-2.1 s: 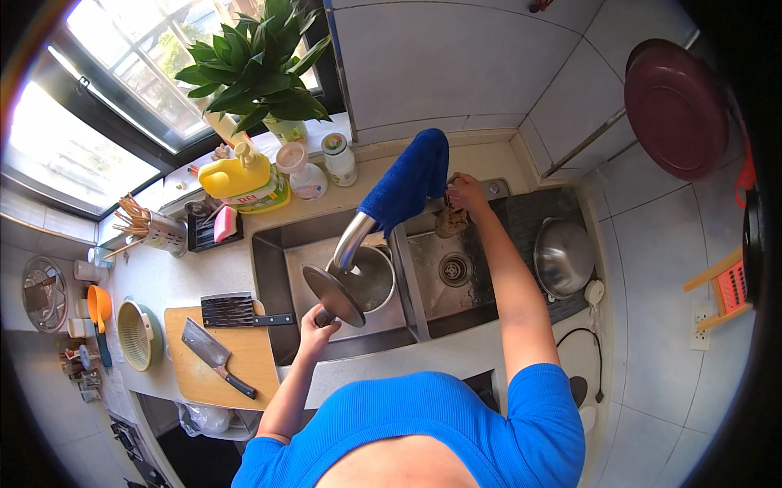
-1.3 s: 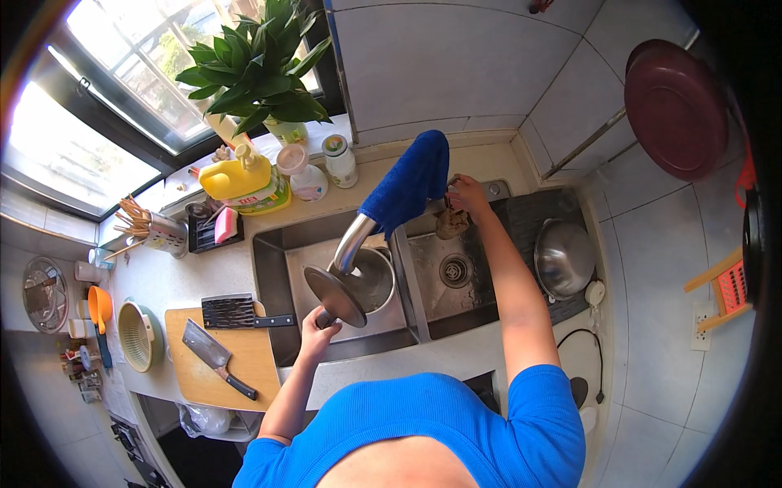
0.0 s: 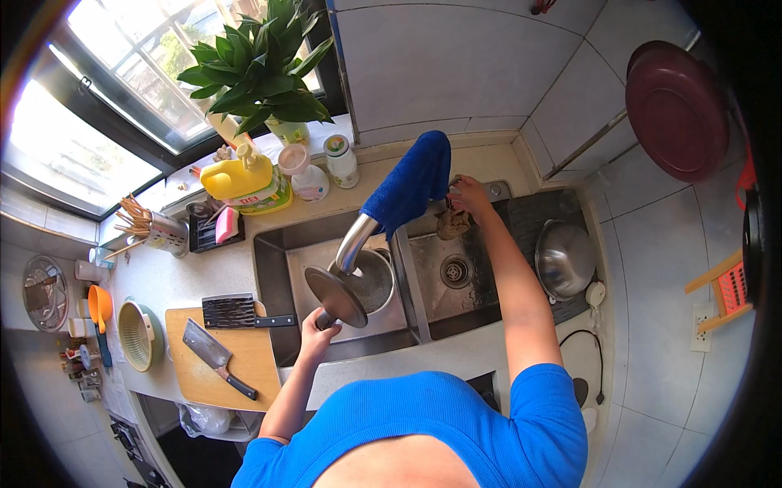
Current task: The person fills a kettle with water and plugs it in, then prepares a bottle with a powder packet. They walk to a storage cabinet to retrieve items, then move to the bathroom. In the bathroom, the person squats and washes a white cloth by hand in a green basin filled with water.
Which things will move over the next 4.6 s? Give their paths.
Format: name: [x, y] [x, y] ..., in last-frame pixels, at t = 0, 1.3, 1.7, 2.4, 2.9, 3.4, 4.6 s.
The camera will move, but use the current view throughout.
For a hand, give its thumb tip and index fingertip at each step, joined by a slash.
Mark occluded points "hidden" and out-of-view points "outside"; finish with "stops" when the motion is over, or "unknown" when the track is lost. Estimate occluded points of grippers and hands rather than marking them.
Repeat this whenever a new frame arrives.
white electric kettle with dark lid: [358, 284] [355, 286] [355, 286] [356, 286] [357, 286] [356, 287] [458, 353]
left hand: [341, 328]/[338, 316] [340, 330]/[336, 317] [341, 330]/[336, 317] [340, 331]/[336, 318] [341, 329]/[338, 316] [340, 329]/[336, 314] [399, 420]/[409, 402]
right hand: [456, 181]/[454, 177] [456, 181]/[460, 176] [459, 182]/[461, 177] [460, 181]/[462, 176] [465, 183]/[463, 178] [462, 183]/[461, 176] [526, 346]/[503, 332]

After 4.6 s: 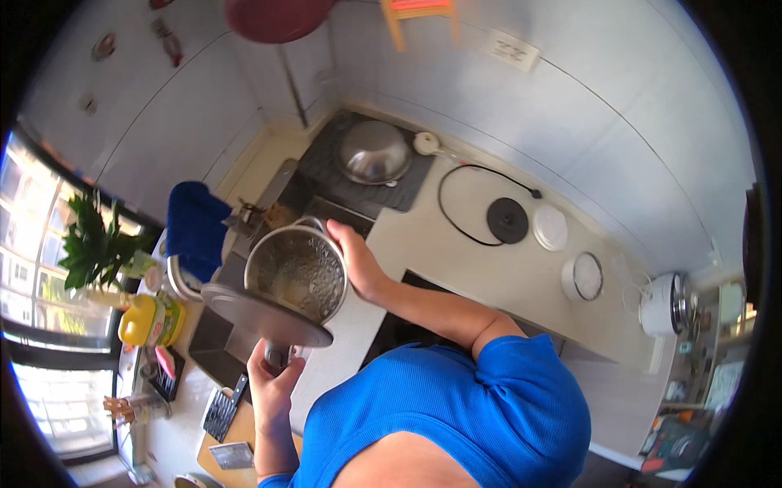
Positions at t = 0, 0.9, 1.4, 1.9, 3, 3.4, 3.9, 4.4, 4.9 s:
white electric kettle with dark lid: [293, 278] [546, 213] [539, 201] [537, 197] [531, 200] [542, 188] [534, 191] stops
black power cord with plug: [442, 183] [442, 183] [442, 183] [442, 183] [442, 183] [437, 187] [476, 143] [479, 143] [476, 137]
left hand: [303, 359]/[292, 339] [564, 274]/[578, 249] [563, 256]/[566, 236] [513, 242]/[523, 231] [503, 208]/[507, 184] [484, 187]/[487, 180] [484, 141]/[483, 137] [502, 88]/[496, 84] [511, 70]/[504, 78]
right hand: [333, 226]/[311, 237] [552, 163]/[532, 176] [539, 154]/[523, 168] [604, 162]/[589, 156] [546, 175]/[541, 162] [568, 171]/[565, 168] [547, 138]/[539, 140] [511, 87]/[507, 90] [510, 78]/[505, 84]

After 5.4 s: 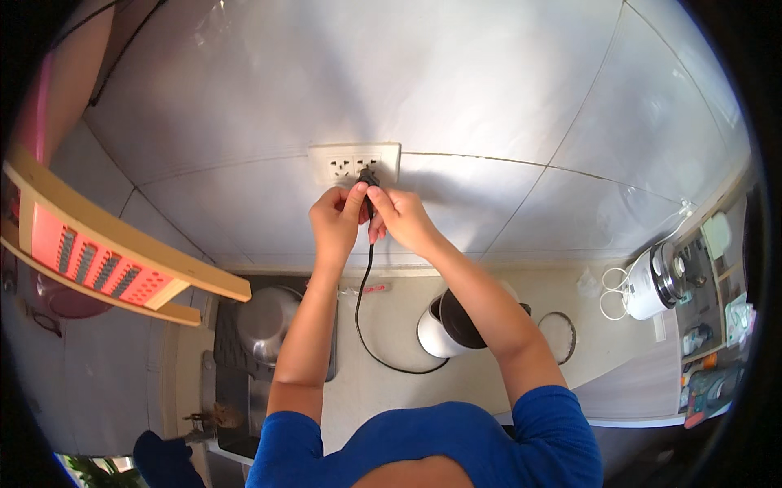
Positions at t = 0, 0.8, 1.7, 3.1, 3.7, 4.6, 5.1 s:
black power cord with plug: [359, 296] [387, 453] stops
clear plastic water bottle: hidden hidden hidden [204, 392] outside hidden hidden
cream flip-top bottle cap with strap: [320, 289] [320, 289] [320, 289] [305, 353] outside outside outside
left hand: [361, 185]/[359, 204] [326, 225]/[339, 237] [349, 403]/[352, 401] [193, 427]/[187, 392] outside unknown
right hand: [372, 191]/[369, 214] [404, 281]/[408, 306] [433, 394]/[423, 385] [313, 368]/[303, 324] outside outside outside

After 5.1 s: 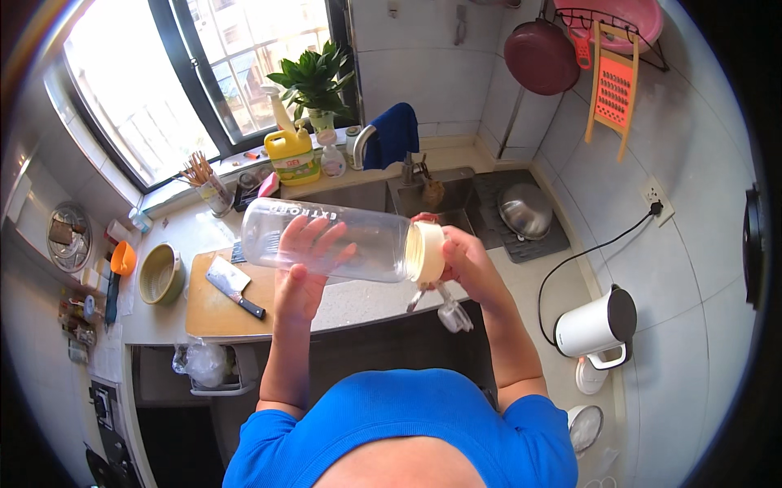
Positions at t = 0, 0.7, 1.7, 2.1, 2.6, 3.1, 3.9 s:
clear plastic water bottle: [328, 240] [318, 247] [326, 255] [355, 225] [349, 239] [365, 222] [341, 234]
cream flip-top bottle cap with strap: [426, 253] [406, 278] [418, 284] [433, 277] [434, 287] [429, 291] [407, 255]
left hand: [298, 269]/[305, 216] [324, 283]/[308, 214] [318, 277]/[326, 226] [346, 294]/[340, 223] [365, 284]/[362, 218] [406, 285]/[389, 210] [357, 239]/[373, 233]
right hand: [441, 248]/[420, 237] [426, 258]/[392, 266] [428, 285]/[418, 253] [434, 283]/[442, 250] [446, 286]/[426, 264] [442, 276]/[412, 279] [428, 316]/[437, 274]

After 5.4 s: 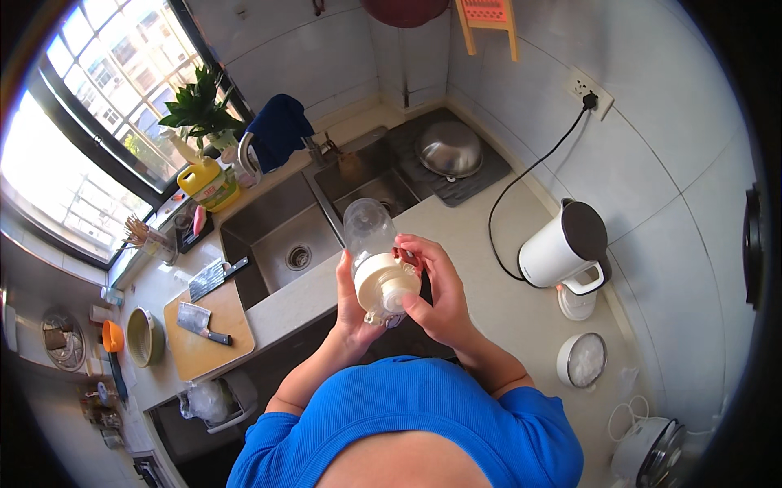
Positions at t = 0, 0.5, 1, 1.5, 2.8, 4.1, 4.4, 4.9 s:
clear plastic water bottle: [370, 233] [404, 230] [419, 284] [450, 336] [458, 320] [481, 273] [477, 269] [475, 272]
cream flip-top bottle cap with strap: [387, 284] [427, 272] [473, 262] [468, 290] [471, 300] [502, 240] [495, 236] [492, 240]
stainless steel bowl: [448, 149] [448, 149] [448, 149] [448, 149] [448, 149] [446, 136] [439, 123] [440, 128]
left hand: [341, 248]/[391, 252] [377, 235]/[430, 237] [410, 284]/[432, 351] [455, 306]/[455, 260] [472, 338]/[464, 282] [418, 155]/[421, 154] [408, 140]/[412, 141] [407, 137]/[405, 136]
right hand: [401, 296]/[410, 245] [442, 313]/[466, 247] [512, 261]/[505, 261] [488, 287]/[481, 281] [468, 270]/[458, 269] [475, 271]/[501, 261] [468, 268]/[497, 257] [464, 271]/[500, 263]

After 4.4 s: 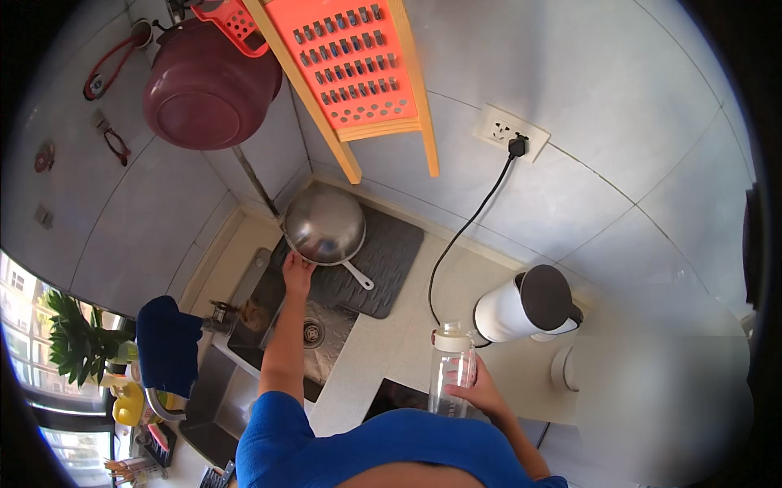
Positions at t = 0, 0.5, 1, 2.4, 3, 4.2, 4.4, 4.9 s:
clear plastic water bottle: [452, 381] [454, 391] [494, 454] outside hidden [687, 442] [696, 430] [709, 403]
cream flip-top bottle cap with strap: [452, 337] [453, 349] [513, 421] hidden hidden [694, 428] [701, 419] [712, 392]
left hand: [298, 252]/[302, 250] [293, 243]/[290, 239] [321, 252]/[311, 238] outside/[528, 485] outside [689, 440]/[691, 431] [697, 430]/[699, 421] [710, 402]/[710, 394]
right hand: [446, 390]/[462, 351] [447, 403]/[470, 361] [485, 464]/[518, 430] unknown

